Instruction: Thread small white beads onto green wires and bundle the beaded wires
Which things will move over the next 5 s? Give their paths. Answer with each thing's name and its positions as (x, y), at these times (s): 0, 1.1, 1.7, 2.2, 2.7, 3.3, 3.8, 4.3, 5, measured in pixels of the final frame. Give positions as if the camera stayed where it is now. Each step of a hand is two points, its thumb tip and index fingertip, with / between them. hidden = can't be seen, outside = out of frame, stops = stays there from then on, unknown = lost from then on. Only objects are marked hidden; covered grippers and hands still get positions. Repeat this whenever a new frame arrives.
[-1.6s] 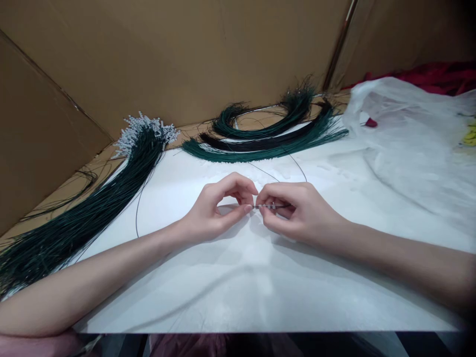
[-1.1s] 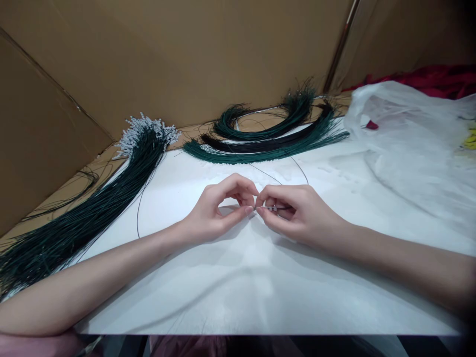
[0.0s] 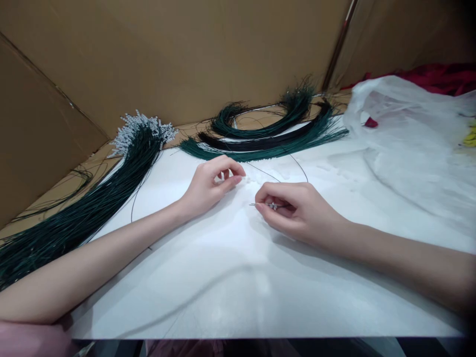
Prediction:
small white bead: (244, 178) (246, 193) (247, 207) (249, 209) (250, 209) (250, 209) hidden hidden hidden
left hand: (244, 180)/(245, 179) (245, 190)/(245, 191) (250, 212)/(247, 200) (249, 216)/(249, 202) (249, 217)/(249, 201) (249, 217)/(249, 200) (250, 218)/(249, 202) stops

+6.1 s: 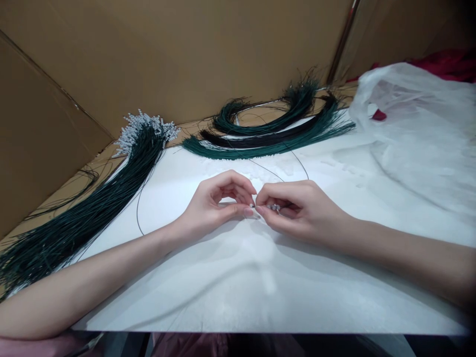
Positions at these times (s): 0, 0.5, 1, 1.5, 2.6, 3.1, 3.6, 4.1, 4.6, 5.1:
green wire with white beads: (274, 207) (275, 207) (270, 203) (269, 202) (270, 204) (271, 203) (270, 204) (265, 199) (262, 199) (260, 206)
left hand: (255, 216)/(255, 195) (257, 216)/(256, 194) (257, 212)/(258, 190) (255, 203)/(254, 186) (254, 203)/(254, 183) (257, 205)/(257, 186) (255, 203)/(257, 187) (252, 190)/(244, 207) (259, 191)/(246, 209) (258, 194)/(248, 217)
right hand: (264, 211)/(265, 218) (265, 210)/(265, 217) (267, 207)/(264, 205) (266, 207)/(266, 204) (267, 207)/(261, 210) (266, 207)/(260, 207) (263, 208)/(264, 216) (258, 202)/(255, 209) (258, 203)/(259, 203) (255, 210)/(262, 193)

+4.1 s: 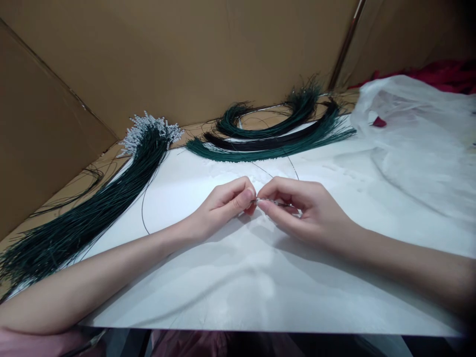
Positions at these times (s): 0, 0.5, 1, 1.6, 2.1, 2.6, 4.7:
green wire with white beads: (268, 201) (264, 201) (263, 208) (264, 207) (255, 197) (262, 168) (115, 219)
left hand: (255, 192)/(248, 209) (262, 194)/(249, 211) (262, 196)/(251, 218) (260, 198)/(245, 215) (241, 179)/(242, 203) (248, 181)/(255, 181) unknown
right hand: (261, 204)/(258, 211) (261, 205)/(262, 206) (257, 212)/(265, 195) (256, 214)/(263, 193) (263, 194)/(264, 202) (266, 161)/(272, 178) (140, 126)/(146, 123)

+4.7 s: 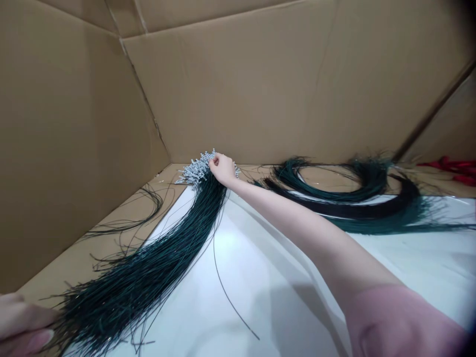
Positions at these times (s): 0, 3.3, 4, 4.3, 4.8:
right hand: (210, 161)/(213, 158) (375, 260)/(355, 248) (328, 203)/(319, 201) (328, 205)/(325, 205) (324, 209)/(327, 204)

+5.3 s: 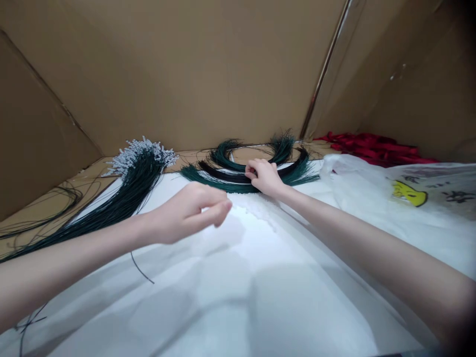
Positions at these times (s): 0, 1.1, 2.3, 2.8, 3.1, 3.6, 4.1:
thin dark green wire: hidden (239, 178) (230, 181) (242, 173) (241, 175) (257, 185) (248, 191)
left hand: (230, 204)/(216, 226) (227, 174)/(232, 169) (206, 180)/(203, 180) (228, 165)/(227, 172) (218, 176)/(217, 177) (234, 205)/(235, 209) (234, 209)/(236, 215)
right hand: (251, 174)/(248, 177) (254, 180)/(256, 183) (256, 180)/(257, 184) (260, 182)/(256, 176) (262, 170)/(262, 171) (258, 170)/(256, 173) (249, 178)/(251, 185)

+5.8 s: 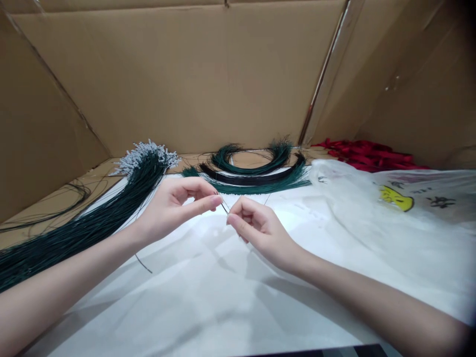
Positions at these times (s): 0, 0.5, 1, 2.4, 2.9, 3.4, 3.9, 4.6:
thin dark green wire: (227, 210) (227, 214) (226, 216) (236, 257) (239, 244) (237, 241) (235, 245) (234, 245)
small white bead: hidden hidden hidden hidden (217, 206) (209, 241) (212, 243) (213, 244)
left hand: (223, 199)/(217, 206) (224, 212)/(217, 220) (223, 215)/(217, 223) (216, 203)/(214, 202) (217, 205)/(215, 206) (209, 241)/(207, 243) (211, 243)/(210, 246) (210, 245)/(211, 248)
right hand: (225, 216)/(236, 227) (224, 219)/(232, 229) (226, 219)/(229, 228) (218, 265)/(225, 268) (220, 246)/(228, 251) (218, 242)/(223, 249) (218, 247)/(224, 255) (220, 247)/(223, 255)

